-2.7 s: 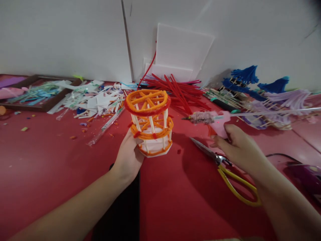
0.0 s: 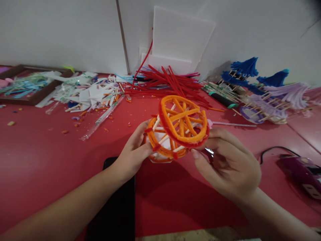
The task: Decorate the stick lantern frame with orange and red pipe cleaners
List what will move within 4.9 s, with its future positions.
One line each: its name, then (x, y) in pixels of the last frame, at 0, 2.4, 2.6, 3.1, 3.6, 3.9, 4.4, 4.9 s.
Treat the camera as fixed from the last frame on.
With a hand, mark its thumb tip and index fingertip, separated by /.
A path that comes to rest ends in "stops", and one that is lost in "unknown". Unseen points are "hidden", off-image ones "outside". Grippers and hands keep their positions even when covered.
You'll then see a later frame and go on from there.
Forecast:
orange stick lantern frame: (177, 129) (115, 113) stops
small bunch of red pipe cleaners: hidden hidden hidden (171, 126) (162, 175) (156, 179) stops
left hand: (161, 143)/(161, 123) (90, 147)/(75, 121) (97, 170)/(88, 140) (160, 101)/(170, 107) (171, 112)/(178, 124) (177, 131)/(171, 142) (178, 142)/(175, 151) (181, 138)/(177, 148)
right hand: (196, 150)/(197, 152) (176, 102)/(180, 97) (180, 99)/(183, 96) (190, 166)/(187, 178) (188, 136)/(183, 142) (178, 132)/(173, 125) (182, 134)/(179, 134) (185, 133)/(182, 131)

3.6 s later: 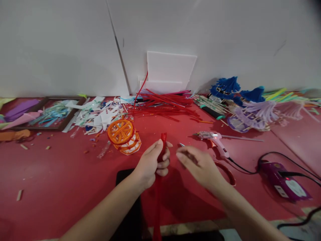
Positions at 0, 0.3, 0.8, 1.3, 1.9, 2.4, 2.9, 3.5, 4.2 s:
scissors with yellow and red handles: (217, 165) (217, 165) (217, 165) (217, 165) (217, 165) (201, 171) (193, 171) (185, 156) (188, 144)
small bunch of red pipe cleaners: (159, 184) (156, 186) (155, 188) (156, 188) (153, 187) (151, 186) (150, 187) (149, 181) (155, 181)
left hand: (164, 138)/(170, 146) (171, 149)/(167, 157) (172, 157)/(171, 164) (174, 155)/(172, 162) (167, 149)/(165, 153) (167, 147)/(161, 151) (167, 147)/(160, 151) (156, 139)/(151, 142) (159, 142)/(155, 148)
right hand: (177, 155)/(175, 157) (171, 150)/(168, 144) (175, 150)/(173, 151) (177, 150)/(174, 148) (199, 155)/(199, 152) (202, 178)/(207, 177) (188, 179)/(202, 183) (180, 164)/(196, 165) (182, 149)/(198, 151)

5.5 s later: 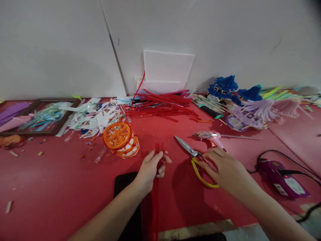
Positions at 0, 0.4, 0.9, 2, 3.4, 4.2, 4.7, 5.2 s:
small bunch of red pipe cleaners: (156, 189) (160, 193) (157, 193) (157, 197) (156, 196) (156, 196) (153, 201) (152, 205)
left hand: (164, 152)/(165, 154) (168, 155)/(168, 158) (170, 155)/(171, 163) (173, 158)/(182, 170) (174, 157)/(176, 168) (174, 158)/(174, 167) (172, 159)/(172, 165) (174, 163)/(174, 166)
right hand: (201, 160)/(201, 162) (165, 153)/(165, 155) (171, 150)/(168, 146) (172, 156)/(171, 154) (178, 149)/(171, 150) (174, 156)/(172, 154) (176, 149)/(177, 153) (173, 151)/(175, 155)

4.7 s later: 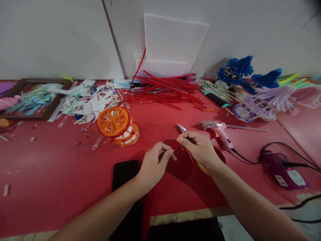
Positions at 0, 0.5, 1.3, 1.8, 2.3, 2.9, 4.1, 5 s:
scissors with yellow and red handles: (183, 129) (183, 129) (183, 129) (183, 129) (183, 129) (183, 129) (201, 156) (199, 169)
small bunch of red pipe cleaners: (151, 189) (150, 193) (138, 195) (138, 194) (154, 200) (153, 194) (147, 192) (147, 197)
left hand: (173, 149)/(172, 155) (174, 152)/(174, 156) (132, 154)/(130, 155) (132, 151)/(128, 154) (171, 159)/(168, 162) (178, 152)/(176, 159) (162, 146)/(162, 151) (164, 150)/(165, 156)
right hand: (177, 138)/(178, 142) (174, 140)/(176, 145) (154, 141)/(152, 145) (168, 136)/(163, 146) (171, 147)/(164, 146) (183, 144)/(183, 144) (211, 166)/(210, 164) (197, 175)/(206, 177)

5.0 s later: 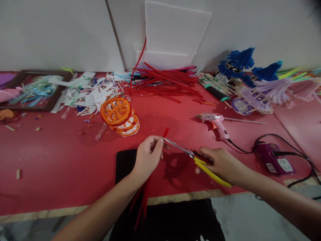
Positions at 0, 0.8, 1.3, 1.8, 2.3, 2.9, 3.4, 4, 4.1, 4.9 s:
scissors with yellow and red handles: (196, 156) (194, 158) (191, 158) (187, 157) (189, 157) (209, 145) stops
right hand: (194, 162)/(202, 164) (190, 167)/(199, 166) (187, 167)/(197, 172) (187, 165)/(196, 172) (197, 167)/(204, 172) (208, 151)/(215, 154) unknown

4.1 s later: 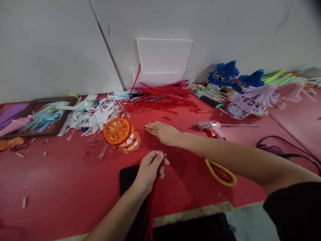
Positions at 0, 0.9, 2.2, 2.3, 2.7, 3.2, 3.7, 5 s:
scissors with yellow and red handles: (211, 163) (211, 163) (211, 163) (211, 163) (211, 163) (211, 163) (211, 163) (210, 155)
small bunch of red pipe cleaners: (151, 197) (155, 193) (154, 196) (153, 196) (151, 200) (155, 200) (155, 121) (160, 127)
left hand: (166, 152)/(164, 157) (167, 152)/(164, 154) (170, 157)/(167, 163) (171, 157)/(167, 163) (177, 167)/(172, 172) (178, 169)/(175, 171) (186, 136)/(181, 132) (173, 162)/(170, 147)
right hand: (151, 138)/(145, 133) (172, 152)/(168, 147) (171, 160)/(162, 157) (170, 160)/(163, 159) (172, 170)/(173, 167) (178, 170)/(179, 173) (187, 137)/(187, 141) (226, 163)/(221, 163)

